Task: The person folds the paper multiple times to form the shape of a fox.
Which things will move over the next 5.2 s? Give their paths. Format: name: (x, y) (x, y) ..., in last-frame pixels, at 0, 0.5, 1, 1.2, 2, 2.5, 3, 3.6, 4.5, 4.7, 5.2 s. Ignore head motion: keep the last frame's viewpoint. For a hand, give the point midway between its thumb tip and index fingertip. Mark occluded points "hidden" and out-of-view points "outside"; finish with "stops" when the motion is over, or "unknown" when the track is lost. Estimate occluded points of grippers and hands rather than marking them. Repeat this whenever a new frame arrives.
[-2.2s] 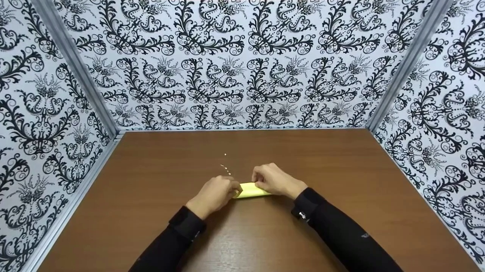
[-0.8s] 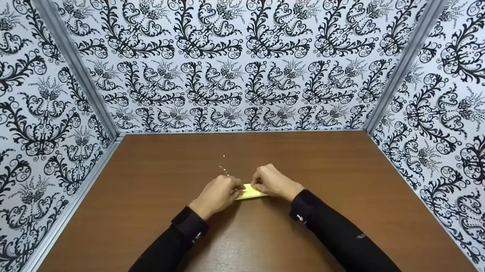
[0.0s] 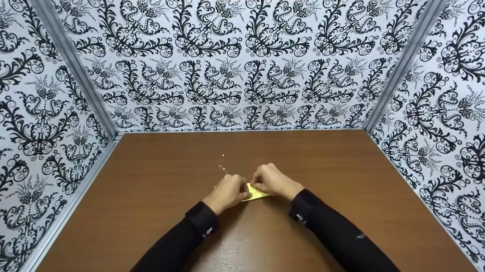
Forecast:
left hand: (249, 197) (249, 199) (247, 201) (246, 202) (236, 204) (237, 202) (241, 196) (246, 200) stops

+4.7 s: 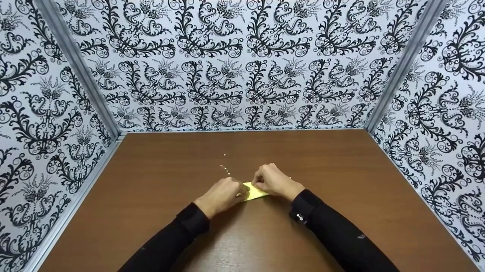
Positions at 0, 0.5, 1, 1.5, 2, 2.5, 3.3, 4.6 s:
right hand: (257, 187) (258, 187) (256, 188) (257, 193) (256, 198) (257, 199) (261, 199) (276, 196)

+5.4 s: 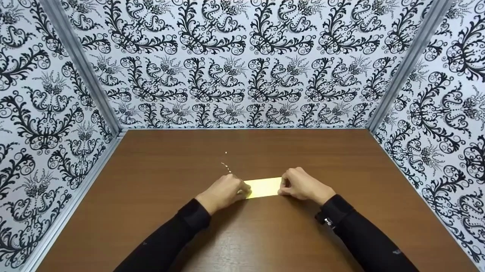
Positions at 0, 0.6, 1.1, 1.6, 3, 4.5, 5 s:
yellow folded paper: (257, 188) (257, 188) (257, 188) (258, 188) (260, 187) (260, 187) (258, 177)
left hand: (249, 197) (250, 197) (249, 198) (252, 193) (254, 189) (256, 184) (254, 175)
right hand: (282, 194) (282, 193) (275, 193) (275, 194) (275, 193) (275, 193) (274, 186)

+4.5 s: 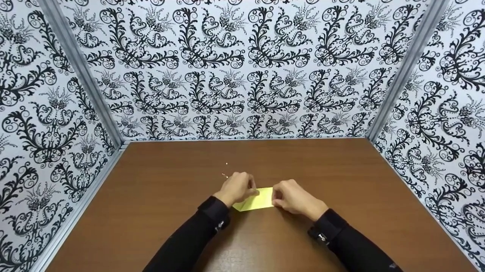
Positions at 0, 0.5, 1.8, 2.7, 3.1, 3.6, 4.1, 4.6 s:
yellow folded paper: (261, 198) (258, 188) (262, 170) (262, 174) (263, 175) (261, 174) (259, 171) (253, 164)
left hand: (257, 195) (255, 186) (254, 173) (258, 181) (260, 181) (258, 179) (255, 174) (249, 167)
right hand: (276, 204) (274, 197) (274, 171) (273, 168) (273, 167) (270, 169) (264, 177) (259, 186)

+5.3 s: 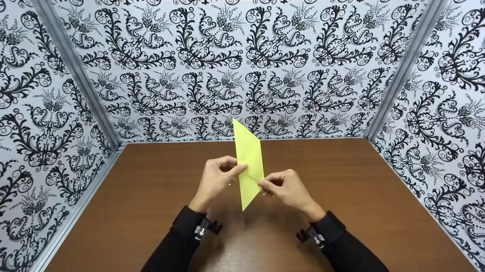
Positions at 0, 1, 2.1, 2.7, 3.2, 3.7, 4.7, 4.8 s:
yellow folded paper: (252, 163) (252, 164) (254, 195) (254, 204) stops
left hand: (247, 168) (247, 171) (252, 192) (252, 198) (249, 196) (249, 191) (254, 212) (253, 212)
right hand: (259, 187) (264, 179) (276, 175) (276, 195) (280, 196) stops

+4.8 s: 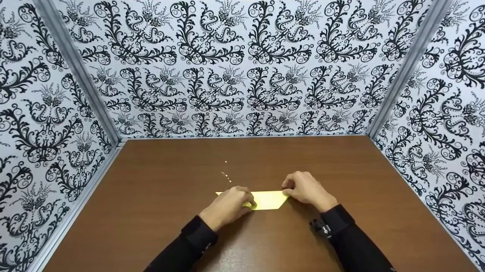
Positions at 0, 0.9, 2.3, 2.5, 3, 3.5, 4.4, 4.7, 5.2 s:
right hand: (284, 192) (286, 194) (275, 208) (273, 210) (268, 216) (263, 216) (262, 220) stops

